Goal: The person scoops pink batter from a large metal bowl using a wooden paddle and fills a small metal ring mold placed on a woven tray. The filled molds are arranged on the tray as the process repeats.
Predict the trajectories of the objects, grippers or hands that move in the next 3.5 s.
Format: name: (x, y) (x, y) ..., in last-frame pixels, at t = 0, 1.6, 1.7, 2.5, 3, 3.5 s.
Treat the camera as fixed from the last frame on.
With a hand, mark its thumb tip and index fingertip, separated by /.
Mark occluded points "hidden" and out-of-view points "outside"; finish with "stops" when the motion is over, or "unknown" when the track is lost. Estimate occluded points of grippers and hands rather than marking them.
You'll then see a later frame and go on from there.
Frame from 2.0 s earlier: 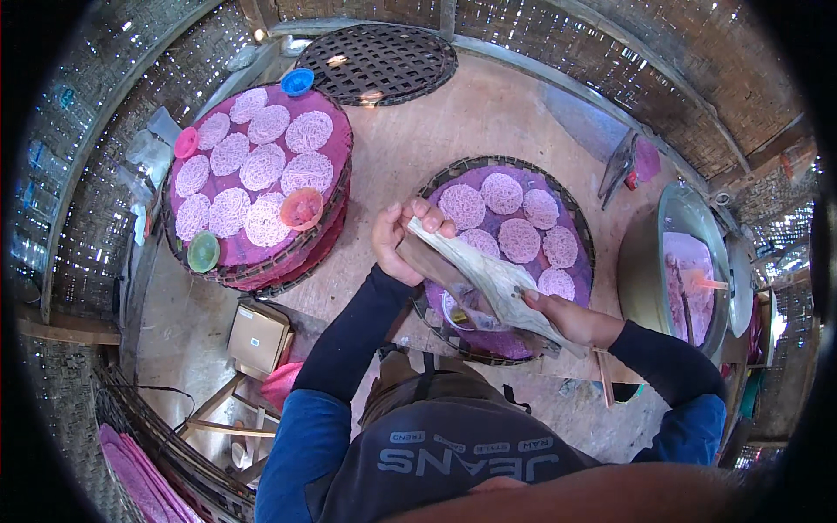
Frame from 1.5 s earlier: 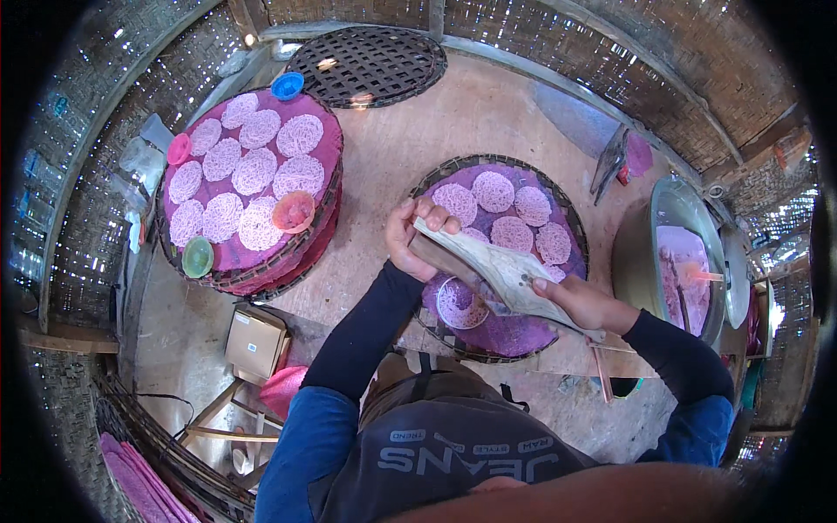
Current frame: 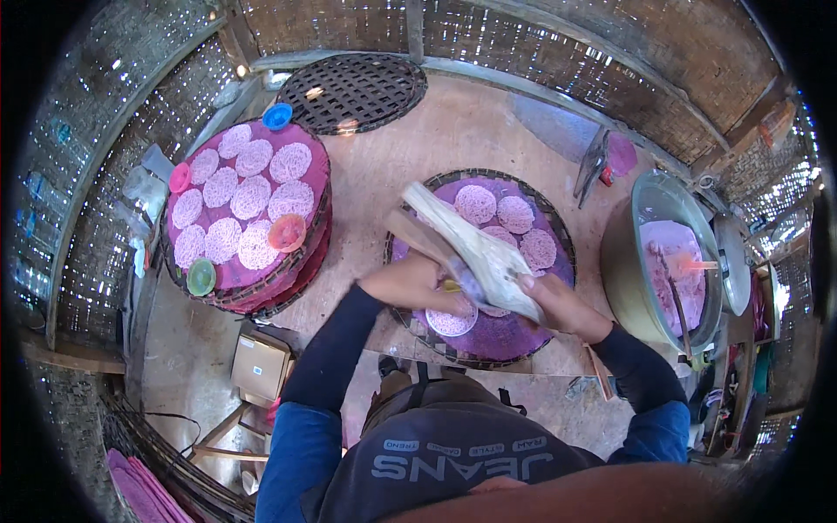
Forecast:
pale wooden press handle with white plunger: (484, 258) (420, 222) (425, 223) (608, 287) (706, 356) (511, 186)
brown wooden press base with brass cylinder: (460, 273) (396, 254) (398, 254) (550, 290) (518, 300) (445, 284)
small metal ring mold: (451, 312) (523, 332) stops
left hand: (447, 281)/(472, 238) (436, 251)/(424, 226) (439, 252)/(427, 226) (547, 287)/(556, 271) (512, 329)/(529, 304) (484, 246)/(492, 216)
right hand: (519, 279)/(514, 314) (509, 356)/(552, 314) (507, 356)/(551, 314) (646, 194)/(641, 175) (718, 336)/(729, 324) (640, 263)/(641, 261)

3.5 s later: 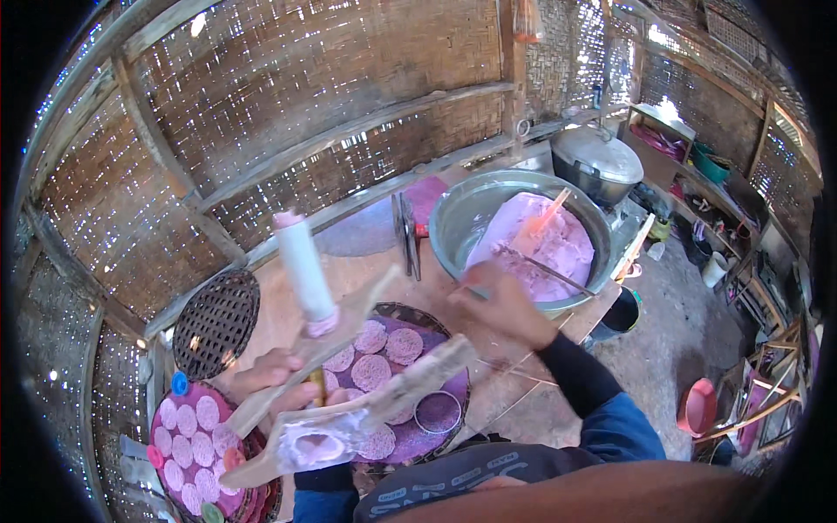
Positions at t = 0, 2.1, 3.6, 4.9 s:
pale wooden press handle with white plunger: (318, 344) (345, 370) (402, 331) (356, 357)
brown wooden press base with brass cylinder: (327, 438) (245, 361) (370, 355) (342, 384)
left hand: (332, 396)/(322, 374) (265, 377)/(257, 343) (333, 413)/(301, 403) (228, 348)/(253, 307)
right hand: (465, 298)/(470, 290) (428, 305)/(413, 320) (432, 386)/(412, 385) (416, 377)/(413, 388)

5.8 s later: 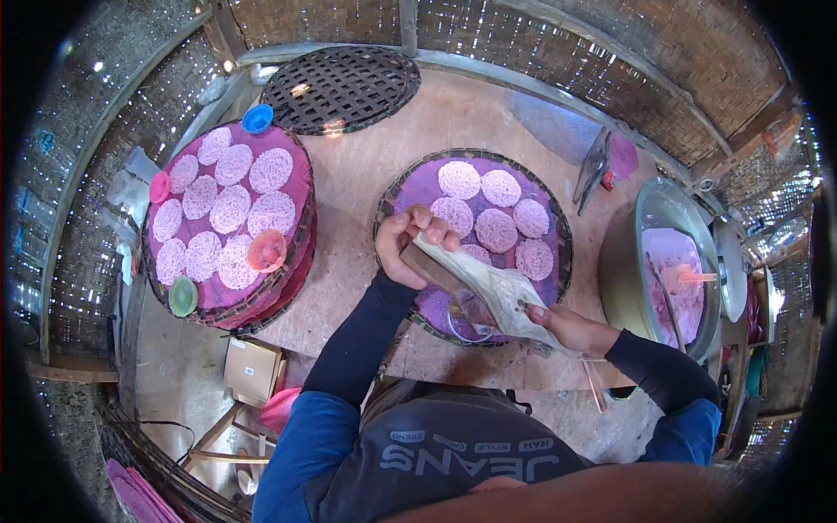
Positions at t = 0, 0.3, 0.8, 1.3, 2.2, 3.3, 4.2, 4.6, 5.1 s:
pale wooden press handle with white plunger: (502, 292) (507, 294) (520, 292) (490, 285) (508, 277) (381, 246) (388, 235) stops
brown wooden press base with brass cylinder: (472, 303) (479, 308) (492, 303) (464, 299) (484, 290) (365, 287) (373, 274) stops
left hand: (397, 215)/(416, 225) (404, 223)/(423, 229) (427, 216)/(435, 229) (391, 210)/(401, 222) (411, 203)/(458, 186) (408, 278)/(396, 252) (415, 270)/(399, 241) stops
right hand: (530, 307)/(516, 332) (540, 305)/(522, 334) (549, 308)/(561, 332) (519, 301)/(540, 337) (538, 299)/(541, 329) (499, 304)/(492, 280) (467, 343)/(489, 278) stops

